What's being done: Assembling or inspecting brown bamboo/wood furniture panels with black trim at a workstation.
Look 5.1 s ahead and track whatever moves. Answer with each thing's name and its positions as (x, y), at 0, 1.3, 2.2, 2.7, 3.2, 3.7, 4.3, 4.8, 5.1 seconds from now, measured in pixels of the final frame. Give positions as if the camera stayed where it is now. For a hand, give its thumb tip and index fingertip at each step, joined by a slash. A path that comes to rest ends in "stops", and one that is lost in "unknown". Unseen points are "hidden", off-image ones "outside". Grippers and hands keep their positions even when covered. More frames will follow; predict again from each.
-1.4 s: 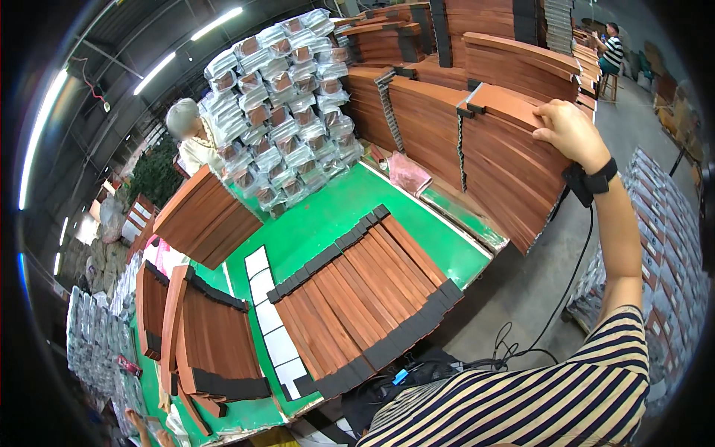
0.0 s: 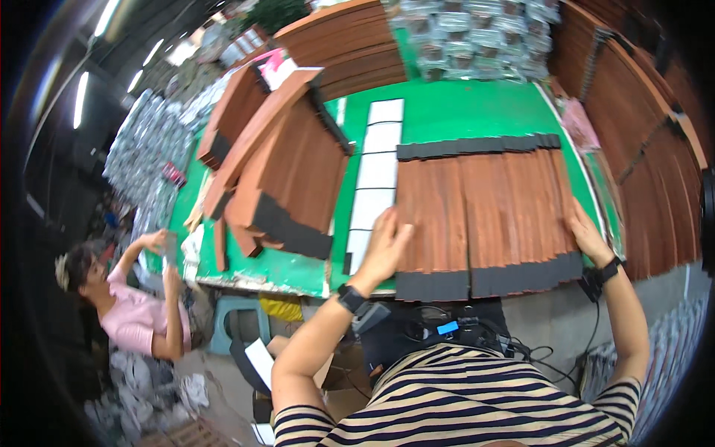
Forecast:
stack of brown wooden pieces with black pads: (486, 218) (501, 201) (509, 198) (392, 292) (247, 411) (239, 399) (201, 317) (190, 286) (190, 282)
left hand: (411, 228)/(396, 207) (435, 199)/(428, 174) (471, 221)/(459, 176) (304, 443)/(298, 336) outside outside/(197, 437) (131, 334)/(147, 317) (122, 277)/(141, 269) (128, 267)/(139, 260)
right hand: (567, 216)/(569, 197) (587, 222)/(581, 200) (586, 227)/(583, 192) (540, 259)/(524, 172) (350, 372)/(308, 291) (291, 365)/(269, 326) (265, 304)/(262, 295) (261, 287)/(264, 288) (259, 289)/(257, 286)

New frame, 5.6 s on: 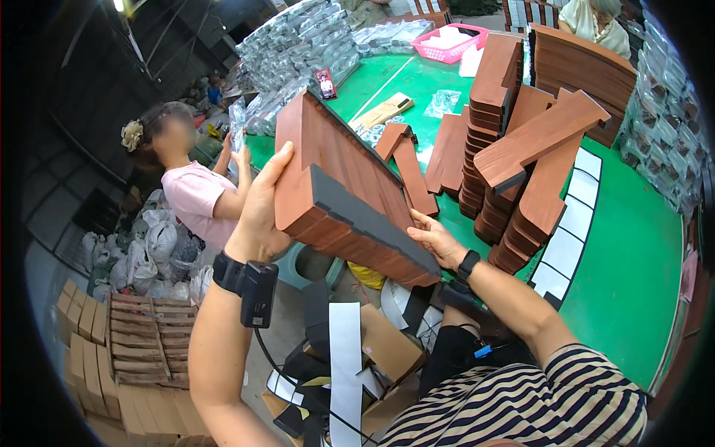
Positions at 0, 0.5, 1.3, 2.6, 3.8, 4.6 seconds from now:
stack of brown wooden pieces with black pads: (344, 190) (353, 169) (363, 165) (372, 167) (400, 185) (400, 185)
left hand: (285, 144)/(310, 146) (313, 121)/(329, 121) (334, 111)/(340, 106) (308, 118)/(332, 100) (343, 205)/(348, 207) (446, 304)/(444, 308)
right hand: (405, 230)/(410, 216) (397, 209)/(398, 206) (410, 225)/(406, 218) (403, 236)/(408, 198) (424, 272)/(415, 236) (435, 268)/(421, 243)

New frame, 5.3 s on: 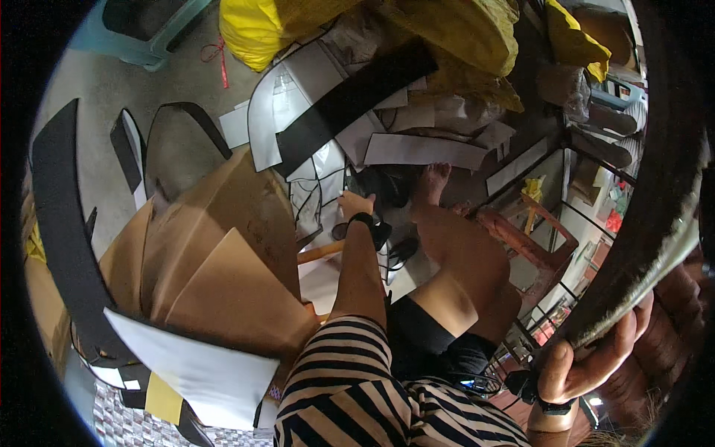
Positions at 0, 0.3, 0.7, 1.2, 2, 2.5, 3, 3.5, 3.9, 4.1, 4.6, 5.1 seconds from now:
long black foam strip: (355, 103) (355, 103) (355, 103) (355, 103) (355, 103) (355, 103) (355, 103) (355, 103) (355, 103) (355, 103) (359, 86) (402, 90)
long black foam strip with white backing: (425, 151) (425, 151) (413, 177) (430, 138) (430, 155) (437, 162) (434, 175) (431, 165) (438, 161) (437, 165) (423, 86) (436, 96)
left hand: (374, 194)/(348, 193) (376, 200)/(361, 199) (439, 199)/(425, 184) (418, 123)/(410, 110) (395, 163)/(389, 154) (404, 162)/(403, 159) (409, 205)/(411, 195) (394, 178)/(386, 175) (399, 166)/(398, 162) (403, 176)/(405, 169) (343, 111)/(329, 107) (364, 110)/(347, 103)
right hand: (557, 351)/(632, 296) (554, 350)/(630, 294) (571, 306)/(626, 260) (565, 302)/(619, 260) (564, 309)/(626, 266) (559, 323)/(631, 277) (561, 317)/(634, 275) (561, 319)/(636, 276) (560, 329)/(639, 293) stops

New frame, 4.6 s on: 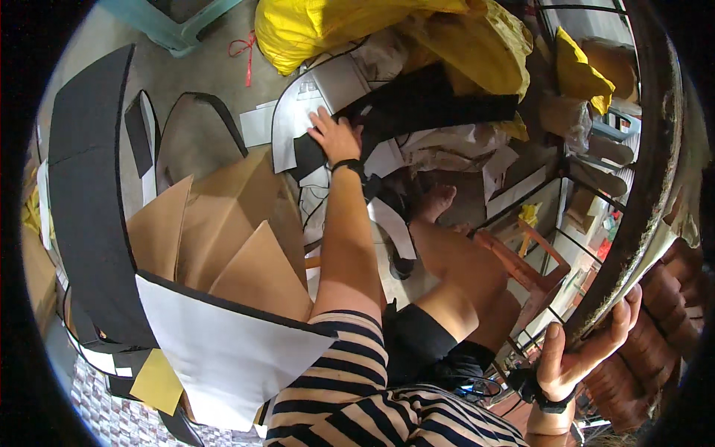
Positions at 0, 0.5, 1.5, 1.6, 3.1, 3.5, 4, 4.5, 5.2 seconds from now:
backing strip with black foam pads and white peeled squares: (385, 210) (387, 212) (375, 187) (381, 187) (430, 205) (429, 221) (254, 436) (238, 399) (218, 422)
long black foam strip: (385, 103) (425, 112) (415, 113) (424, 114) (476, 162) (464, 269) hidden (78, 310) (145, 434)
long black foam strip with white backing: (441, 110) (453, 120) (453, 121) (460, 122) (491, 155) (476, 284) hidden outside hidden
left hand: (361, 125)/(347, 118) (381, 126)/(366, 118) (355, 103)/(352, 113) (358, 104)/(355, 114) (432, 108)/(406, 93) (435, 150)/(410, 138) outside (119, 340)/(123, 330) (129, 408)/(129, 391)

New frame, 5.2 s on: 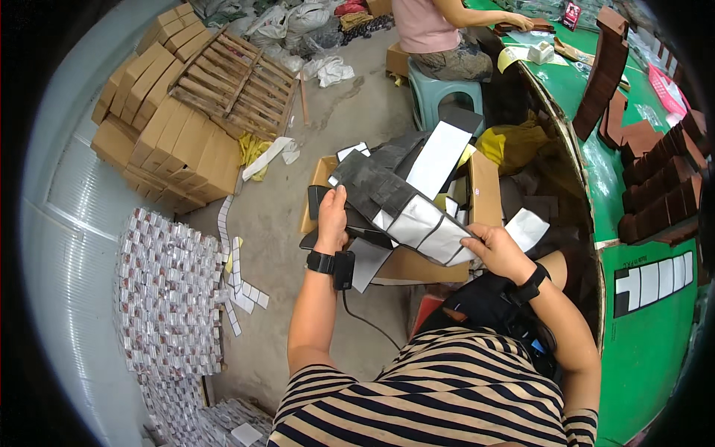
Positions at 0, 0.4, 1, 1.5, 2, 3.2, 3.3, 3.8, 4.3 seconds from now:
backing strip with black foam pads and white peeled squares: (404, 212) (416, 215) (477, 184) (475, 203) (485, 209) (510, 159) (510, 158) (570, 190) (577, 200)
long black foam strip: (385, 162) (397, 158) (363, 199) (356, 196) (371, 206) (439, 211) stops
long black foam strip with white backing: (430, 168) (436, 165) (401, 214) (416, 202) (437, 199) stops
left hand: (340, 184)/(349, 187) (351, 192)/(362, 198) (305, 242)/(301, 236) (383, 198)/(360, 169) (390, 215)/(378, 195) (504, 184)/(511, 163) (504, 183)/(511, 162) (546, 238)/(558, 208) (560, 240)/(568, 218)
right hand: (464, 242)/(467, 241) (470, 242)/(470, 242) (524, 214)/(522, 217) (525, 222)/(525, 215) (538, 223)/(538, 210) (534, 265)/(539, 254) (533, 267)/(538, 250) (513, 272)/(546, 194) (598, 305)/(628, 199)

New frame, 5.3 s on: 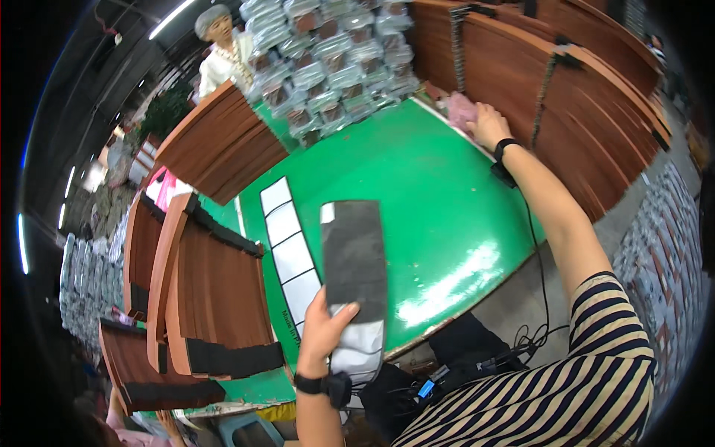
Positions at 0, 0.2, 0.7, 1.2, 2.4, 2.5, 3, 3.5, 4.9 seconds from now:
backing strip with black foam pads and white peeled squares: (355, 285) (370, 284) (369, 288) (368, 288) (375, 285) (375, 283) (376, 274) (376, 273) (372, 284)
pink cloth: (460, 111) (463, 106) (345, 279) (380, 192) (379, 251) (389, 232) (370, 185) (379, 175) (369, 207)
left hand: (356, 305)/(340, 280) (358, 291)/(330, 259) (405, 339)/(372, 303) (403, 332)/(372, 294) (409, 319)/(380, 281) unknown
right hand: (465, 125)/(477, 106) (469, 113)/(475, 105) (374, 276)/(344, 278) (412, 196)/(386, 187) (415, 239)/(397, 240) (422, 231)/(407, 231) (392, 193)/(382, 188) (408, 183)/(390, 177) (394, 215)/(376, 211)

